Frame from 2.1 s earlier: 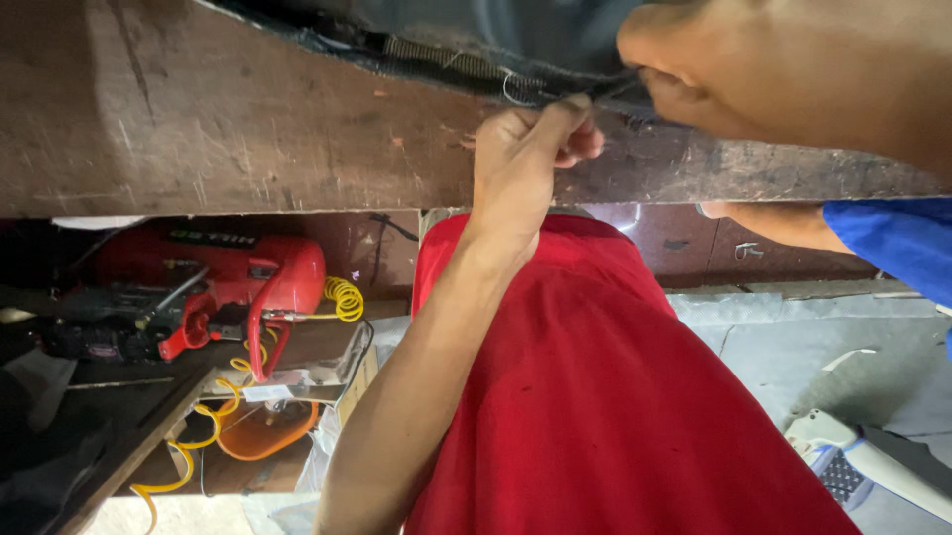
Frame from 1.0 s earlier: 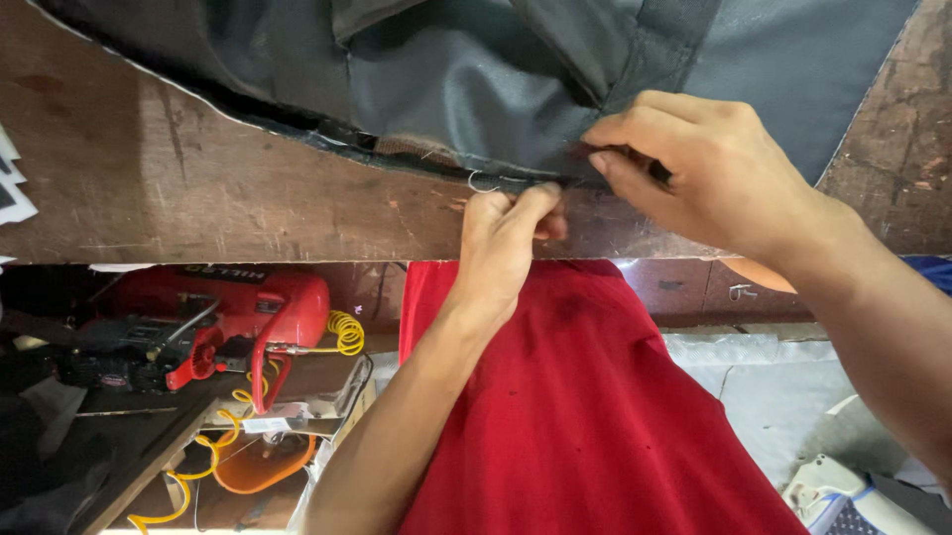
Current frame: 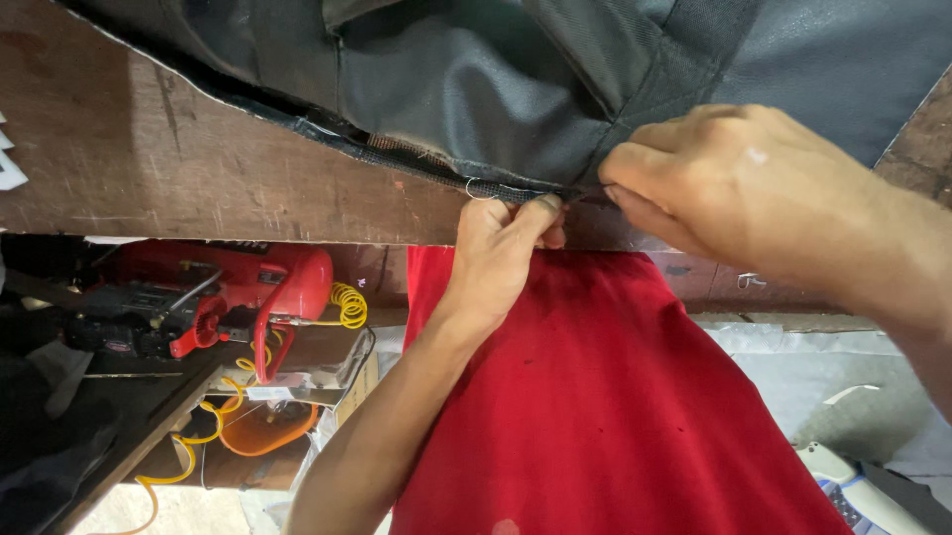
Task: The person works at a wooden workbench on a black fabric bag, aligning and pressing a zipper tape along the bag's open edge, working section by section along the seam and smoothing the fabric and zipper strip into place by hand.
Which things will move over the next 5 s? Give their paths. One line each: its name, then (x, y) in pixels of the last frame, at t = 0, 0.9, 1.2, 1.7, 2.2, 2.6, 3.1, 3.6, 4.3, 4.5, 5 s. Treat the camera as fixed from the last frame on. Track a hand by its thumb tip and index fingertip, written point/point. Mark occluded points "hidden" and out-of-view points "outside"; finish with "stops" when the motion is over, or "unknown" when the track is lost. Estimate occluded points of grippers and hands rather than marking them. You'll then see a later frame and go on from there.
black fabric bag: (550, 82) (558, 80) (558, 80) (554, 85) (552, 93) (552, 95) (553, 89) (556, 94) (556, 102) stops
razor blade: (591, 193) (599, 196) (588, 196) (618, 187) (582, 196) (580, 203) (597, 199) (603, 202) (637, 213) (612, 207) (618, 208)
left hand: (550, 199)/(562, 220) (556, 203)/(563, 227) (553, 202)/(562, 223) (571, 190)/(589, 213) (572, 198)/(589, 213) (574, 204)/(589, 216) (572, 208)/(584, 222) (570, 211)/(579, 227) (563, 213)/(573, 232) (563, 213)/(570, 231) (560, 218)/(568, 239)
right hand: (624, 198)/(652, 191) (638, 196)/(669, 195) (632, 195)/(663, 196) (653, 197)/(657, 183) (611, 207)/(629, 196) (609, 215)/(622, 199) (641, 213)/(661, 203) (647, 213)/(670, 211) (678, 225)/(702, 219) (651, 224)/(679, 215) (659, 233)/(680, 224)

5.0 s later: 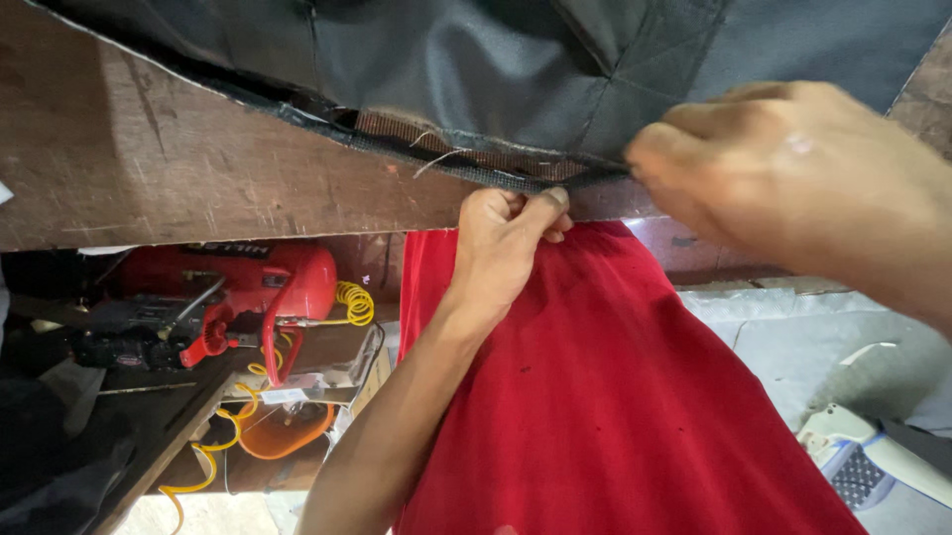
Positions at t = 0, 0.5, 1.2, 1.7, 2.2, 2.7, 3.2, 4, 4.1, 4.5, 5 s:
black fabric bag: (543, 71) (543, 71) (540, 72) (535, 37) (537, 43) (540, 71) (541, 61) (541, 64) (539, 61) (532, 16) outside
razor blade: (620, 172) (648, 179) (634, 179) (829, 60) (770, 106) (629, 192) (696, 134) (627, 199) (630, 201) (862, 51) (791, 96)
left hand: (559, 190)/(570, 211) (554, 193)/(565, 209) (552, 197)/(562, 211) (547, 191)/(563, 211) (599, 192)/(610, 207) (603, 190)/(612, 203) (602, 193)/(607, 209) (598, 189)/(603, 209) (597, 186)/(599, 210) (610, 194)/(609, 232) (660, 134)/(650, 131)
right hand: (665, 194)/(687, 183) (685, 196)/(712, 185) (680, 205)/(707, 201) (823, 74)/(843, 70) (770, 116)/(776, 108) (649, 192)/(661, 181) (708, 152)/(722, 136) (675, 214)/(680, 207) (677, 221)/(689, 213) (849, 60)/(840, 74) (799, 101)/(801, 112)

